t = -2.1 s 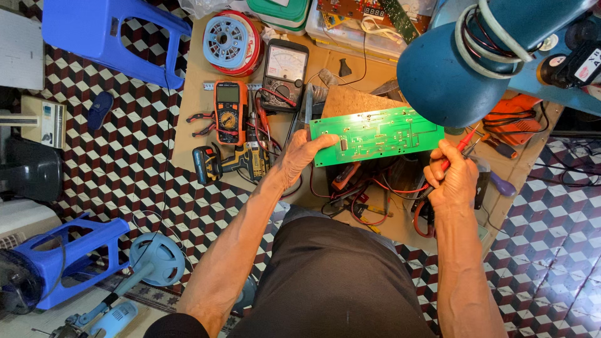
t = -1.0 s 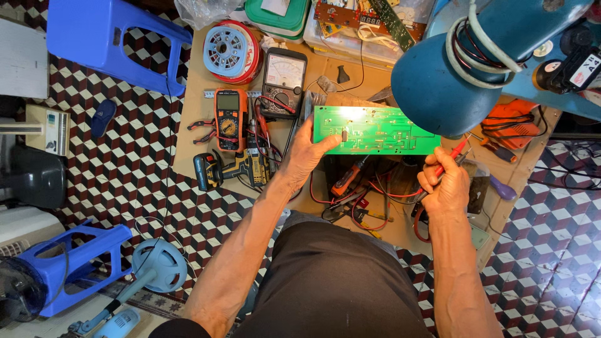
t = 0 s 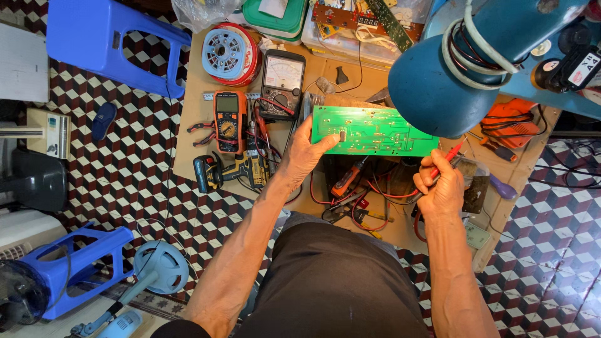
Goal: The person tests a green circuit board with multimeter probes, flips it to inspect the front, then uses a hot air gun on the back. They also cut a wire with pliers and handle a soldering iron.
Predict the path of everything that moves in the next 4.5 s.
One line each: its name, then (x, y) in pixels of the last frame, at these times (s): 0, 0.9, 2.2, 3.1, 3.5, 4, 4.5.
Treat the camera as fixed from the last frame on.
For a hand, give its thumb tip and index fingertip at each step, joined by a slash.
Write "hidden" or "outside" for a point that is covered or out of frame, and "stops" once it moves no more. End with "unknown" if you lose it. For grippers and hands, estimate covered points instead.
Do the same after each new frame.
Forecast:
green circuit board: (376, 131) (365, 130) (346, 137) (362, 127) (360, 123) stops
red multimeter probe: (447, 159) (428, 194) (274, 151) (361, 130) (367, 107) (355, 122) (352, 130)
black multimeter probe: hidden (438, 199) (412, 229) (440, 160) (449, 144) (436, 151) (436, 182)
left hand: (337, 137)/(336, 120) (322, 127)/(313, 110) (298, 145)/(310, 135) (384, 127)/(383, 120) (390, 110)/(388, 106) (381, 125)/(383, 115) (379, 130)/(383, 122)
right hand: (436, 153)/(432, 159) (428, 190)/(427, 185) (433, 212)/(439, 187) (419, 141)/(422, 132) (424, 122)/(418, 120) (414, 135)/(409, 127) (421, 161)/(420, 149)

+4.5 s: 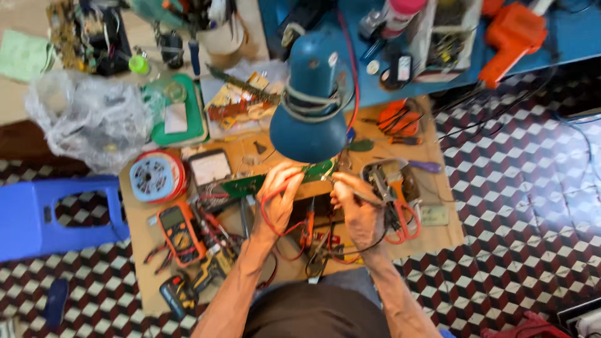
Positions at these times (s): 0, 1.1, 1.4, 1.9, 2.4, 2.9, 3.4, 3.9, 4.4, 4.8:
green circuit board: (279, 178) (285, 170) (284, 168) (281, 170) (290, 169) (297, 169) (301, 161) (298, 162) stops
red multimeter probe: (278, 190) (302, 177) (302, 173) (298, 178) (302, 184) (298, 185) (303, 172) (299, 169) (217, 190) (232, 185)
black multimeter probe: (362, 194) hidden hidden hidden (504, 127) (387, 200) (371, 189) (348, 184) (307, 230) (298, 240)
left hand: (297, 179)/(298, 171) (317, 163)/(315, 155) (317, 159)/(315, 148) (314, 165)/(312, 158) (320, 170)/(318, 163) (315, 178)/(316, 170) (315, 169)/(319, 162) (308, 162)/(306, 149) (215, 190)/(214, 177) (225, 190)/(227, 183)
right hand: (341, 185)/(336, 176) (353, 186)/(366, 185) (360, 186)/(366, 186) (435, 187)/(423, 175) (533, 161)/(530, 149) (415, 166)/(396, 177) (363, 190)/(358, 177) (342, 178)/(332, 164) (298, 238)/(288, 226) (285, 247)/(277, 235)

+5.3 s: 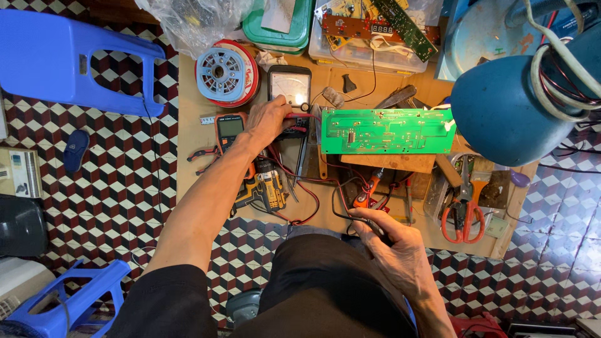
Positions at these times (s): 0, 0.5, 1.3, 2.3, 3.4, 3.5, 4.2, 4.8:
green circuit board: (388, 131) (388, 131) (388, 131) (394, 151) (400, 153) (400, 153) (406, 158) (410, 162)
red multimeter probe: (297, 115) (289, 104) (395, 127) (407, 156) (402, 156) (402, 155) (404, 155) (407, 154)
black multimeter probe: (379, 232) (414, 228) (507, 215) (501, 186) (489, 178) stops
left hand: (292, 122)/(287, 116) (286, 109)/(284, 99) (418, 125)/(417, 112) (435, 159)/(434, 152) stops
right hand: (358, 228)/(354, 213) (397, 218)/(399, 202) (496, 207)/(498, 199) (474, 178)/(480, 165) (464, 169)/(474, 156) (462, 169)/(473, 156) (462, 170)/(470, 157) (460, 169)/(468, 158)

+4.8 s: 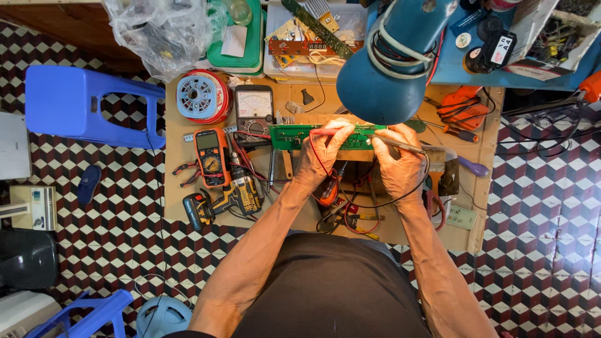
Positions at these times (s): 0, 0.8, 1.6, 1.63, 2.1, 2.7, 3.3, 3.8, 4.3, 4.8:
green circuit board: (329, 137) (330, 118) (330, 118) (330, 118) (330, 120) (324, 125) (323, 129) (320, 136) (323, 135) (323, 140)
red multimeter probe: (327, 131) (347, 178) (333, 206) (332, 203) (427, 196) (403, 157) (389, 156) (386, 153) (391, 150) (388, 147)
black multimeter probe: (398, 145) (380, 177) (353, 207) (350, 208) (324, 90) (337, 109) (329, 126) (300, 181) (334, 136) (320, 138)
left hand: (348, 131)/(351, 127) (355, 174)/(357, 162) (339, 196)/(358, 169) (336, 190)/(354, 166) (343, 103)/(341, 106) (345, 122)/(341, 126) (341, 135)/(346, 126) (322, 179)/(326, 166) (345, 142)/(345, 132) (341, 143)/(337, 132)
right hand: (376, 141)/(380, 132) (364, 173)/(367, 151) (345, 210)/(339, 195) (348, 210)/(342, 190) (443, 191)/(441, 174) (399, 154)/(403, 140) (375, 145)/(374, 134) (370, 144)/(372, 132) (374, 141)/(375, 130) (372, 139)/(372, 128)

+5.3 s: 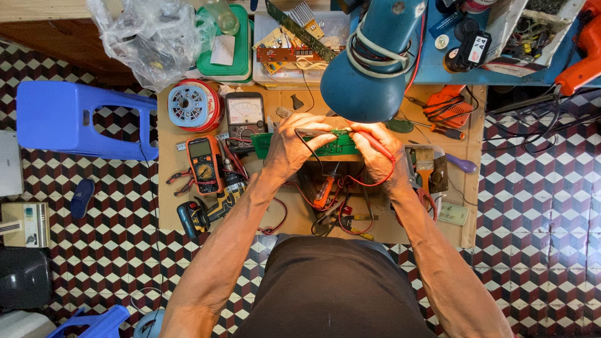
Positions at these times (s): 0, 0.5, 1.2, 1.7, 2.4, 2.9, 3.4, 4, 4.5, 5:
green circuit board: (309, 144) (309, 152) (309, 144) (310, 143) (314, 136) stops
black multimeter probe: (315, 132) (309, 142) (313, 133) (315, 121) (306, 114) (305, 125) stops
left hand: (332, 137)/(327, 127) (327, 148)/(324, 141) (331, 140)/(330, 132) (333, 131)/(331, 126) (328, 116)/(325, 114) (325, 120)/(325, 118) stops

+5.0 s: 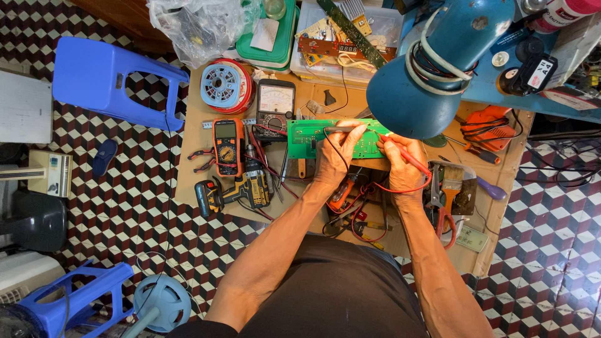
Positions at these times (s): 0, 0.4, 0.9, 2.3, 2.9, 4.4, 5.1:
red multimeter probe: (404, 154) (406, 156) (406, 156) (418, 164) (418, 163) (418, 165) (411, 166)
black multimeter probe: (342, 129) (342, 130) (347, 124) (353, 151) (349, 142) stops
left hand: (361, 129)/(360, 127) (361, 131)/(361, 129) (365, 126)/(358, 123) (368, 153)/(365, 143) (369, 145)/(365, 137) stops
right hand: (388, 142)/(389, 136) (389, 142)/(390, 136) (390, 143)/(390, 138) (398, 153)/(402, 143) (396, 153)/(401, 145) (398, 155)/(402, 146) (392, 158)/(396, 146)

